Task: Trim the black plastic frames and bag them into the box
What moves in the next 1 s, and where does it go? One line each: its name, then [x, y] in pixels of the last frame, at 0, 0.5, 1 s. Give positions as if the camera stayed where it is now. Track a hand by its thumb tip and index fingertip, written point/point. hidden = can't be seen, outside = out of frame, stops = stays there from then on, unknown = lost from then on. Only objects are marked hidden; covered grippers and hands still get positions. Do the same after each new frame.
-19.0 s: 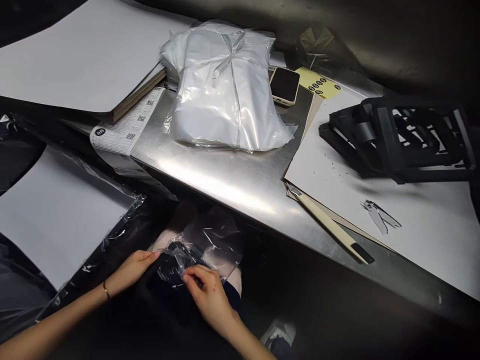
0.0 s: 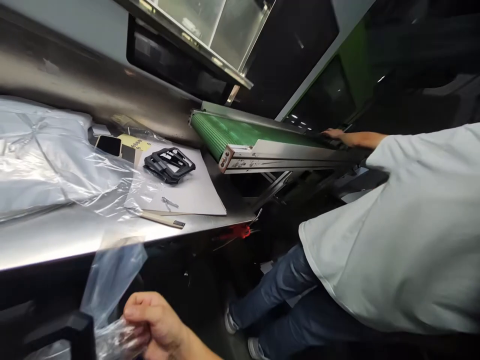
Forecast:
clear plastic bag: [113, 295] [128, 279] [109, 324]
black plastic frame: hidden [91, 354] outside
right hand: [124, 294]/[123, 318] [138, 270]/[129, 283] outside

